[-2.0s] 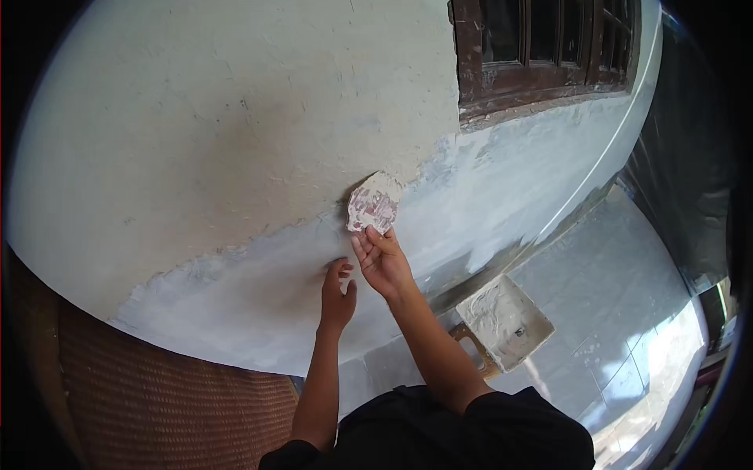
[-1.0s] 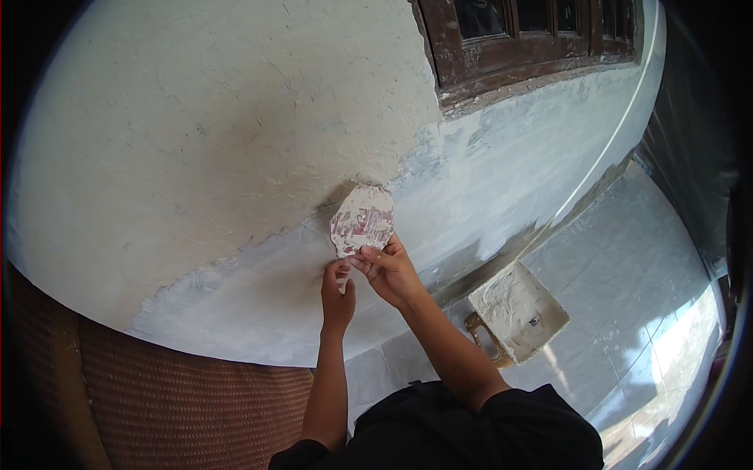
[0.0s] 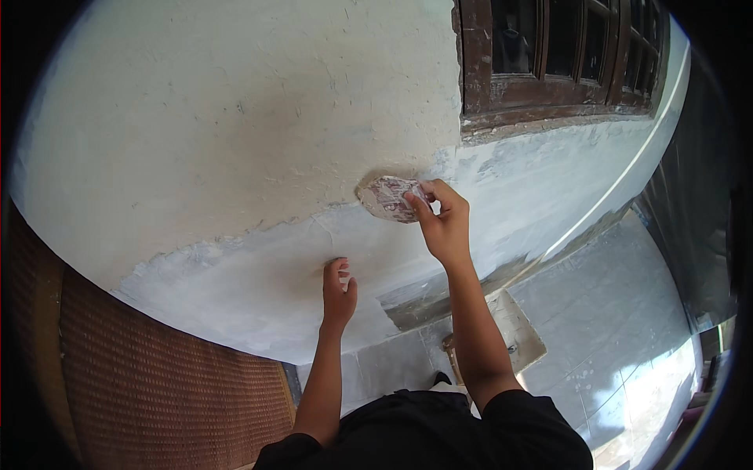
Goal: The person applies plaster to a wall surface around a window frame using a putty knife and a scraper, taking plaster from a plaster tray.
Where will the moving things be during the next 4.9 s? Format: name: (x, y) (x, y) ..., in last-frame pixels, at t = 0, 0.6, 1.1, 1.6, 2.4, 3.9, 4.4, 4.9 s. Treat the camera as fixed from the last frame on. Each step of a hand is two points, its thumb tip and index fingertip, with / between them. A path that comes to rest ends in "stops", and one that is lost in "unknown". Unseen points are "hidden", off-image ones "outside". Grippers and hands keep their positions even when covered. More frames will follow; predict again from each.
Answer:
plaster-covered flat scraper with maroon print: (393, 199) (403, 186) (424, 186) (404, 189) (441, 186) (442, 158) (457, 142) (427, 152)
left hand: (353, 281)/(346, 261) (355, 279)/(348, 258) (367, 276)/(362, 255) (368, 271)/(363, 251) (377, 275)/(376, 258) (386, 273)/(387, 257) (391, 275)/(392, 257) (392, 276)/(393, 260)
right hand: (411, 195)/(414, 187) (422, 181)/(425, 173) (440, 182)/(441, 175) (425, 185)/(428, 178) (456, 182)/(455, 176) (453, 149)/(456, 138) (464, 137)/(464, 124) (434, 140)/(432, 128)

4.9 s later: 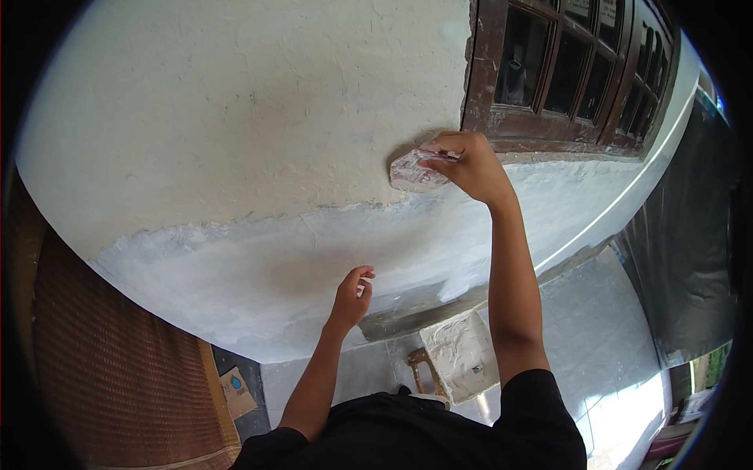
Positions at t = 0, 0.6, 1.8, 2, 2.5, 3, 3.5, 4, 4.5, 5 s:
plaster-covered flat scraper with maroon print: (420, 169) (426, 162) (435, 156) (434, 153) (419, 155) (468, 171) (487, 286) (486, 337) (477, 330) (476, 329)
left hand: (368, 285)/(371, 269) (371, 288)/(373, 273) (380, 286)/(385, 274) (381, 287)/(386, 275) (387, 287)/(392, 277) (407, 299)/(412, 288) (438, 331)/(444, 323) (438, 350)/(442, 339) (434, 364)/(439, 355) (433, 358)/(437, 349)
right hand: (429, 159)/(429, 147) (436, 157)/(437, 143) (444, 152)/(446, 138) (442, 147)/(442, 134) (424, 146)/(424, 132) (479, 169)/(482, 156) (497, 279)/(498, 277) (494, 335)/(496, 337) (484, 329)/(486, 333) (481, 327)/(484, 330)

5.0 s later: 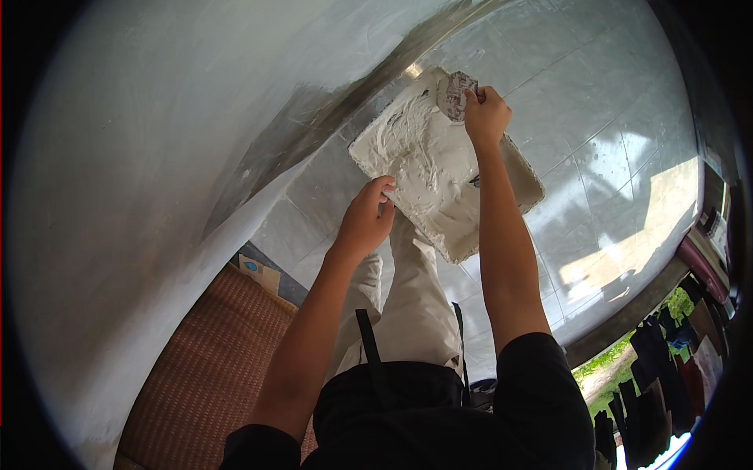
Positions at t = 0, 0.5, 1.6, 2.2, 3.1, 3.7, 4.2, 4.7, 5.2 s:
plaster-covered flat scraper with maroon print: (458, 96) (448, 97) (405, 160) hidden hidden hidden hidden hidden hidden
left hand: (389, 205)/(392, 181) (388, 209)/(392, 185) (297, 216)/(285, 181) (149, 310)/(129, 284) (101, 316)/(93, 298) (100, 304)/(94, 293) (99, 306)/(94, 293) (103, 307)/(96, 292) (100, 304)/(98, 288)
right hand: (466, 91)/(475, 96) (458, 90)/(468, 92) (439, 187)/(429, 127) outside unknown

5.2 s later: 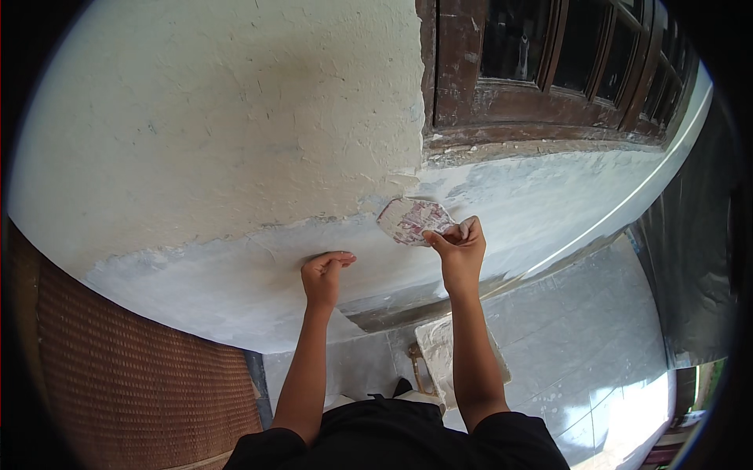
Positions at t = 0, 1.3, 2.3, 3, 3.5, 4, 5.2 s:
plaster-covered flat scraper with maroon print: (415, 221) (429, 160) (437, 167) (465, 158) (446, 168) stops
right hand: (426, 232)/(459, 236) (462, 153)/(448, 124) (467, 165)/(462, 137) (482, 164)/(480, 135) (472, 169)/(471, 142) (474, 173)/(471, 144) (468, 170)/(457, 141)

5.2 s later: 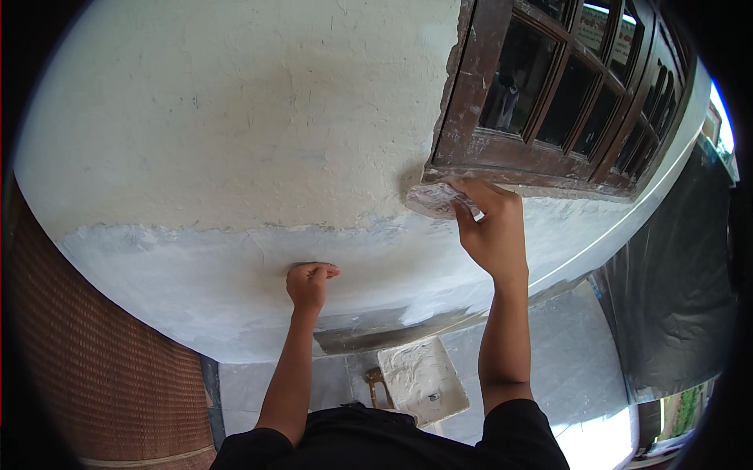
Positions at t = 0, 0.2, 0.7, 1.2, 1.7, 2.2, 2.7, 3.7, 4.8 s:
plaster-covered flat scraper with maroon print: (441, 200) (440, 184) (424, 194) (435, 173) (433, 178) (430, 193) (454, 193) (446, 201) (435, 356)
left hand: (322, 268)/(334, 269) (323, 267)/(335, 269) (325, 266)/(337, 268) (326, 265)/(338, 268) (326, 266)/(338, 268) (324, 265)/(336, 269) (324, 264)/(336, 268) (322, 265)/(333, 269) (389, 372)/(396, 363)
right hand: (459, 202)/(454, 176) (462, 191)/(447, 167) (448, 191)/(434, 168) (452, 178)/(446, 151) (454, 181)/(448, 154) (453, 192)/(452, 167) (465, 199)/(469, 175) (460, 207)/(465, 182) (442, 360)/(445, 360)

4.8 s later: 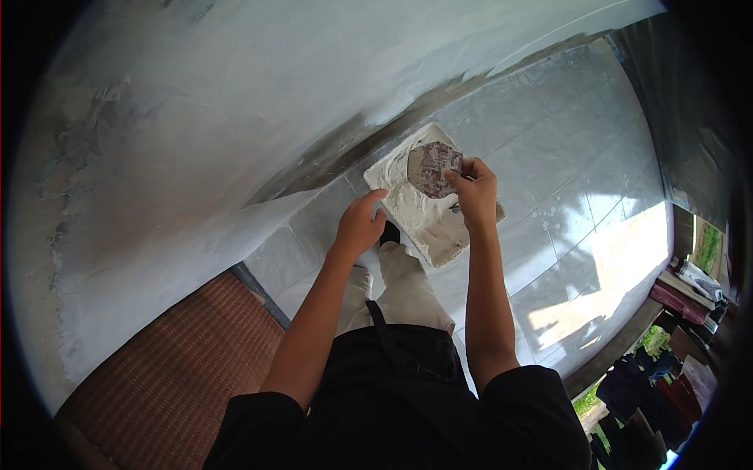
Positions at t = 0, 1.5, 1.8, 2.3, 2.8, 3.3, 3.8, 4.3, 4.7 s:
plaster-covered flat scraper with maroon print: (434, 169) (422, 172) (413, 176) (378, 165) (222, 136) (103, 114) (115, 80) (88, 189) hidden
left hand: (380, 212)/(384, 193) (361, 233)/(365, 220) (356, 229)/(359, 214) (319, 210)/(313, 178) (242, 207)/(220, 172) (187, 194)/(160, 165) (186, 195)/(167, 165) (193, 196)/(176, 168) (212, 186)/(191, 156)
right hand: (446, 173)/(451, 170) (429, 173)/(430, 175) (424, 180)/(426, 175) (402, 183)/(392, 146) (255, 204)/(247, 181) (152, 182)/(151, 219) (133, 147)/(132, 167) (166, 235)/(153, 276) unknown

